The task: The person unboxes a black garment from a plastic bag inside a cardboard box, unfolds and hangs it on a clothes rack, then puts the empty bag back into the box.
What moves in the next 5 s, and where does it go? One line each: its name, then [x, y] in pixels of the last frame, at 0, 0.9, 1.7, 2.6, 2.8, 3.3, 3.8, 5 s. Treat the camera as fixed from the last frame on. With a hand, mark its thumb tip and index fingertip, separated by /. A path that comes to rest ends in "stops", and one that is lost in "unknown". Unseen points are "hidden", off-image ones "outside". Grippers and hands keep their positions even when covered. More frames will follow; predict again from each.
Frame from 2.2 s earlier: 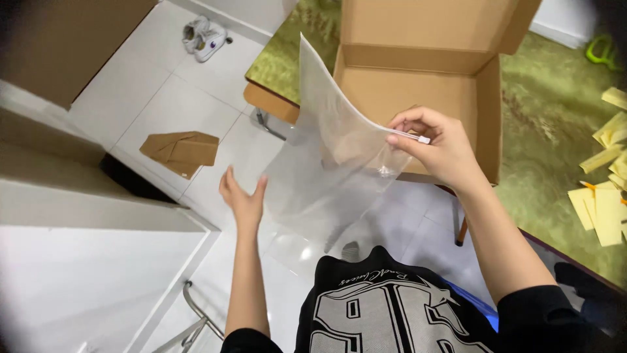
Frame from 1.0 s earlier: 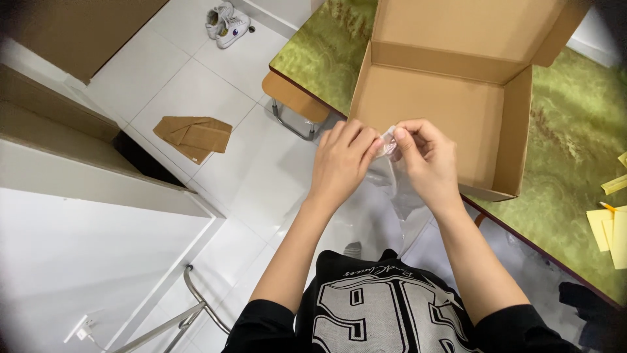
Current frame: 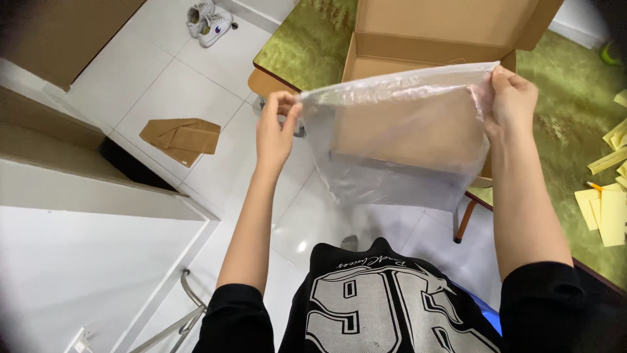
clear plastic zip bag: [397, 142] [392, 152] [420, 144] [387, 144] [387, 144] [386, 147] [463, 132] outside
left hand: [298, 106]/[294, 103] [326, 176]/[325, 174] [322, 98]/[320, 110] [319, 151]/[318, 149] [319, 156]/[316, 148] [319, 158]/[313, 150] [374, 131]/[368, 108] [535, 88]/[534, 79]
right hand: [493, 67]/[484, 73] [439, 199]/[455, 188] [551, 142]/[542, 145] [454, 129]/[464, 121] [462, 154]/[478, 141] [449, 185]/[439, 193] [552, 185]/[553, 172] outside

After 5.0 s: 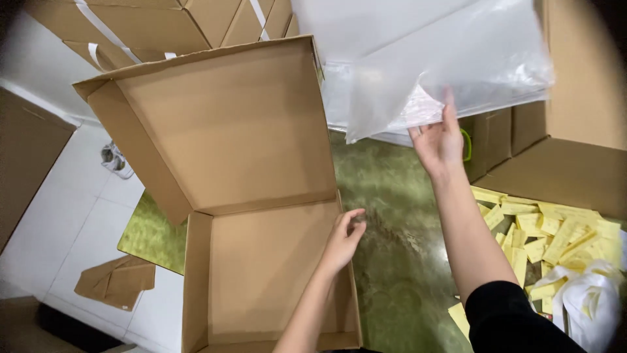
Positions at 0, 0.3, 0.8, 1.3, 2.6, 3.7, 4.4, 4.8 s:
clear plastic zip bag: [446, 69] [380, 116] [378, 98] [372, 98] stops
plain cardboard box: [260, 211] [260, 211] [260, 211] [260, 211] [257, 264] [265, 282] [217, 315] [200, 318]
left hand: [364, 224]/[363, 210] [363, 227]/[366, 217] [361, 222]/[363, 214] [361, 231]/[366, 222] [162, 322]/[167, 304] outside/[166, 327] outside/[50, 347] outside/[52, 336]
right hand: [449, 103]/[446, 89] [389, 145]/[383, 151] [386, 123]/[373, 123] [355, 112]/[345, 125] [341, 265]/[344, 274] outside/[356, 310] [350, 339]/[341, 302] outside/[323, 291]

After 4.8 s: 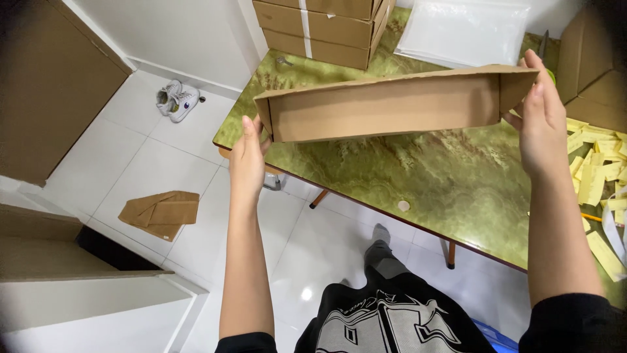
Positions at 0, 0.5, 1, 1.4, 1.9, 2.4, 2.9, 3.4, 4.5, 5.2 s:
plain cardboard box: [390, 104] [387, 79] [384, 60] [385, 81] [401, 139] [624, 62] outside outside outside outside
left hand: [245, 119]/[265, 109] [263, 76]/[262, 76] [284, 64]/[268, 51] [261, 76]/[273, 82] [319, 162]/[304, 154] [456, 111]/[436, 82] outside outside outside outside
right hand: [537, 82]/[528, 55] [534, 37]/[500, 32] [491, 47]/[497, 27] [498, 90]/[498, 71] [506, 161]/[499, 157] outside outside outside [513, 41]/[509, 23] outside

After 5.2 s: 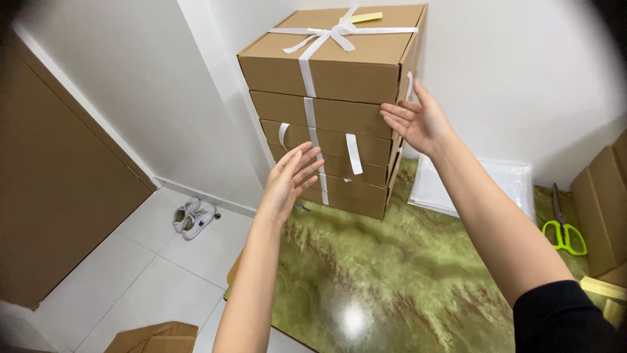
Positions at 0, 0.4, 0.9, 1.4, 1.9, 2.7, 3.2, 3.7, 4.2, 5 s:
cardboard gift box: [333, 51] [330, 48] [331, 57] [348, 114] [317, 201] [334, 271] stops
yellow handwritten note: [365, 17] [365, 17] [365, 17] [365, 17] [365, 17] [365, 17] [365, 17] [353, 237] [387, 252] [390, 298]
left hand: [300, 152]/[309, 143] [294, 146]/[307, 140] [280, 153]/[288, 144] [235, 181]/[262, 182] [236, 271]/[258, 274] [279, 306]/[258, 283] [321, 296]/[306, 279] [320, 292]/[303, 275] [375, 263]/[373, 259] [398, 280]/[388, 244]
right hand: [417, 79]/[401, 104] [409, 52]/[406, 72] [397, 59]/[405, 69] [452, 162]/[450, 146] [412, 272]/[419, 228] [418, 322]/[415, 302] [364, 268]/[361, 252] [373, 246]/[366, 234] [409, 250]/[405, 246] [404, 289]/[406, 257]

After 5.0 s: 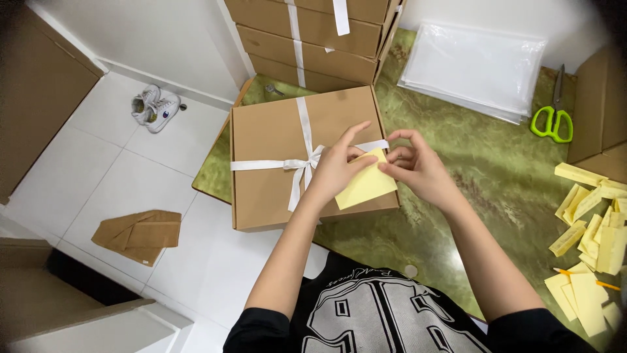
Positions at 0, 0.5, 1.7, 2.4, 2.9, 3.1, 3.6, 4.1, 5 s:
yellow handwritten note: [365, 181] [375, 160] [381, 172] [380, 177] [377, 180] [380, 190] [394, 202] [485, 236] hidden
left hand: [377, 162]/[370, 123] [347, 151]/[342, 135] [379, 179]/[383, 162] [368, 170]/[372, 162] [366, 171]/[369, 164] [373, 176]/[376, 170] [383, 189]/[386, 185] [471, 223]/[467, 219] [495, 238]/[491, 237]
right hand: [382, 171]/[389, 138] [406, 153]/[420, 139] [390, 173]/[393, 149] [391, 170]/[390, 157] [387, 174]/[387, 161] [378, 181]/[378, 168] [393, 188]/[391, 182] [516, 245]/[516, 245] [612, 325]/outside

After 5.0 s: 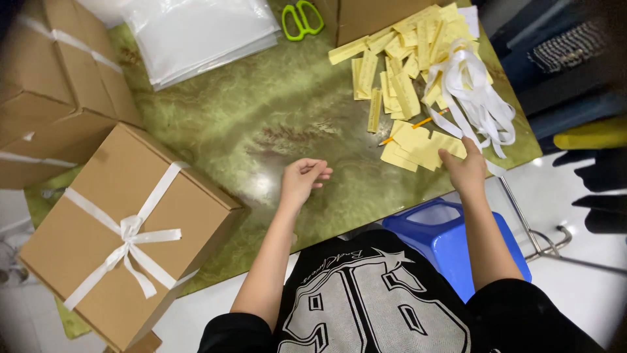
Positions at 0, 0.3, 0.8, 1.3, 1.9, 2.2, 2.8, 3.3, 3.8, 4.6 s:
white ribbon: [129, 238] [129, 238] [129, 238] [136, 238] [132, 245] [150, 217] [145, 215] [179, 166] [182, 165] [132, 222]
left hand: [325, 164]/[324, 163] [252, 192]/[256, 190] [163, 285]/[154, 280] [154, 273]/[140, 267] [94, 341]/outside [135, 277]/[135, 268] [163, 233]/[165, 218] [137, 233]/[139, 215] [110, 179]/[100, 180] outside
right hand: [440, 152]/[465, 139] [344, 150]/[344, 136] [187, 252]/[170, 243] [177, 247]/[160, 236] [186, 229]/[169, 219] [217, 180]/[203, 164] [187, 250]/[182, 224] [287, 124]/[284, 113] [202, 201]/[195, 176] [191, 205]/[185, 185]

